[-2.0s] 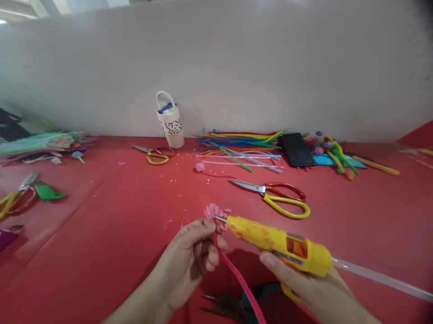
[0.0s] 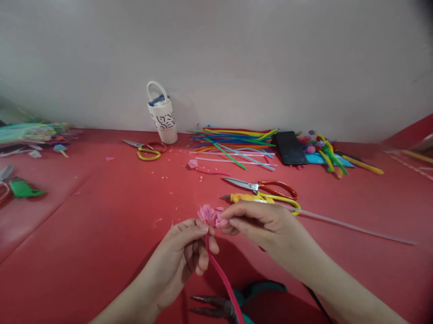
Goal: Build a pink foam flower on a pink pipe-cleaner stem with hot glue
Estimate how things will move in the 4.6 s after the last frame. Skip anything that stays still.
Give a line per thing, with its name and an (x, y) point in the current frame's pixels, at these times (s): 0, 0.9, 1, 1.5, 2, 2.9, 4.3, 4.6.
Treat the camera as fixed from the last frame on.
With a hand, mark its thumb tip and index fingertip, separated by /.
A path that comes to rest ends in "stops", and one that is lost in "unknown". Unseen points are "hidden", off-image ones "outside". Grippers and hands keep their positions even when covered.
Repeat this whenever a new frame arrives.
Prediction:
pink foam flower on pipe-cleaner stem: (207, 217) (214, 226) (215, 226) (211, 235) (204, 254) (205, 260) (206, 248) (208, 249)
small pink foam petal: (222, 222) (219, 231) (219, 231) hidden hidden hidden hidden hidden
left hand: (208, 224)/(213, 233) (221, 239)/(222, 248) (222, 238)/(223, 245) (212, 247)/(218, 255) (200, 259)/(215, 251) (204, 260)/(214, 264) unknown
right hand: (231, 219)/(222, 222) (229, 228)/(228, 237) (228, 228)/(228, 237) (238, 233)/(240, 248) (223, 267)/(226, 270) (222, 268)/(222, 271) (219, 251)/(220, 259) (218, 252)/(220, 262)

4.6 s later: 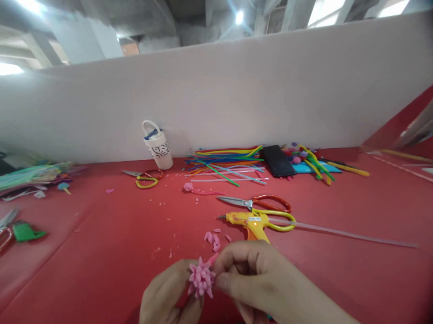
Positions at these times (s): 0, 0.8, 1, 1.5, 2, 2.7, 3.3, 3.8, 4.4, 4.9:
pink foam flower on pipe-cleaner stem: (202, 277) (202, 275) (201, 274) (189, 246) (193, 237) (198, 236) (199, 239) (199, 239) (198, 238) (193, 234)
yellow hot glue gun: (252, 221) (252, 221) (252, 221) (252, 224) (259, 215) (275, 270) (274, 276) (269, 274) (259, 273) (260, 237)
right hand: (212, 279)/(214, 289) (211, 278)/(212, 288) (211, 277)/(212, 288) (255, 227)/(266, 239) (258, 242)/(259, 240) (256, 282)/(253, 265) (254, 289)/(256, 259) (254, 291)/(250, 262) (244, 288)/(248, 290) (252, 256)/(249, 255)

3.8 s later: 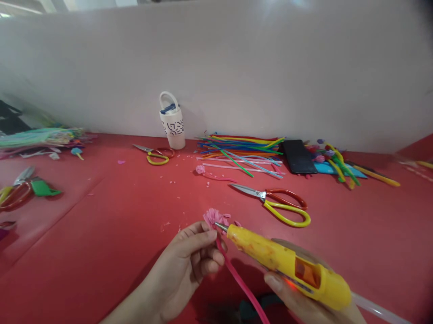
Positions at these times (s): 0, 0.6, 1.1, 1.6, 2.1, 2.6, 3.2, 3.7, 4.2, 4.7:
pink foam flower on pipe-cleaner stem: (212, 220) (212, 219) (206, 214) (209, 216) (212, 218) (215, 220) (219, 224) (222, 228) (223, 231) (215, 240)
yellow hot glue gun: (290, 264) (287, 262) (285, 228) (272, 215) (268, 212) stops
small pink foam petal: hidden hidden hidden hidden hidden hidden (233, 228) (228, 235) (229, 238) hidden
left hand: (216, 234)/(213, 232) (216, 234)/(213, 231) (208, 229)/(204, 227) (211, 229)/(206, 229) (214, 228)/(210, 232) (217, 231)/(215, 238) (221, 235)/(220, 246) (227, 244)/(226, 250) (230, 251)/(231, 254) (210, 247)/(219, 247)
right hand: (265, 276)/(262, 249) (258, 272)/(261, 274) (265, 244)/(261, 243) (262, 216)/(269, 231) (230, 223)/(230, 229) (231, 224)/(230, 231) (246, 226)/(242, 236) (237, 229)/(236, 239) (235, 231)/(235, 241) (236, 247)/(233, 257)

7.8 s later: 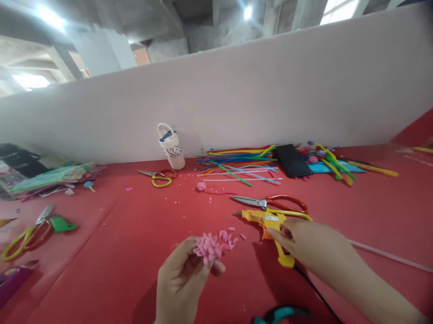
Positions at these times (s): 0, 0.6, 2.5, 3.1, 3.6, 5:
pink foam flower on pipe-cleaner stem: (208, 248) (213, 234) (213, 234) (208, 232) (210, 233) (226, 245)
yellow hot glue gun: (269, 222) (286, 220) hidden (274, 217) (267, 218) (267, 218)
left hand: (212, 250)/(216, 257) (218, 244)/(214, 254) (220, 244)/(216, 254) (215, 241)/(212, 248) (219, 242)/(215, 248) (234, 264)/(234, 270)
right hand: (273, 229)/(289, 242) (275, 235)/(273, 234) unknown

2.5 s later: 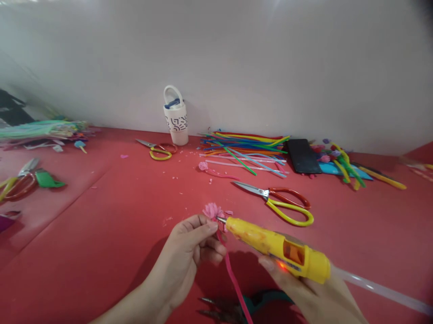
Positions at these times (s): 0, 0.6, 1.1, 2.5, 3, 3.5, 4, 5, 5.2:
pink foam flower on pipe-cleaner stem: (212, 213) (208, 210) (210, 211) (225, 226) (225, 226) (221, 239) (219, 251) (217, 247) (219, 250)
left hand: (219, 224)/(214, 233) (214, 220)/(210, 226) (217, 222)/(212, 227) (231, 245)/(230, 251) (233, 244)/(233, 249) (210, 245)/(228, 240) (211, 247)/(228, 243) (212, 243)/(224, 234) (217, 247)/(229, 237)

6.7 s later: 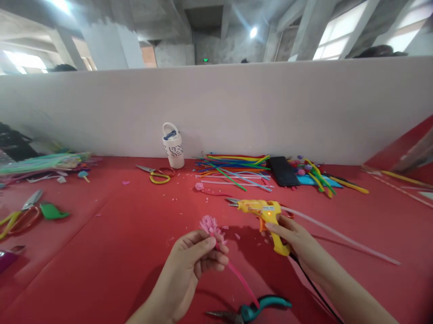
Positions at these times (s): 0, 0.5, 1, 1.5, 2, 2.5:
pink foam flower on pipe-cleaner stem: (210, 227) (213, 230) (212, 229) (211, 228) (209, 226) (198, 222)
yellow hot glue gun: (267, 213) (277, 239) (279, 265) (276, 261) (254, 226) (267, 213)
left hand: (217, 240)/(219, 243) (219, 240)/(214, 246) (219, 240)/(214, 250) (217, 239)/(213, 247) (220, 240)/(218, 244) (232, 233)/(218, 242)
right hand: (263, 222)/(266, 230) (262, 255)/(258, 252) (265, 276)/(260, 257) (259, 273)/(256, 267) (245, 233)/(239, 238) (268, 215)/(247, 222)

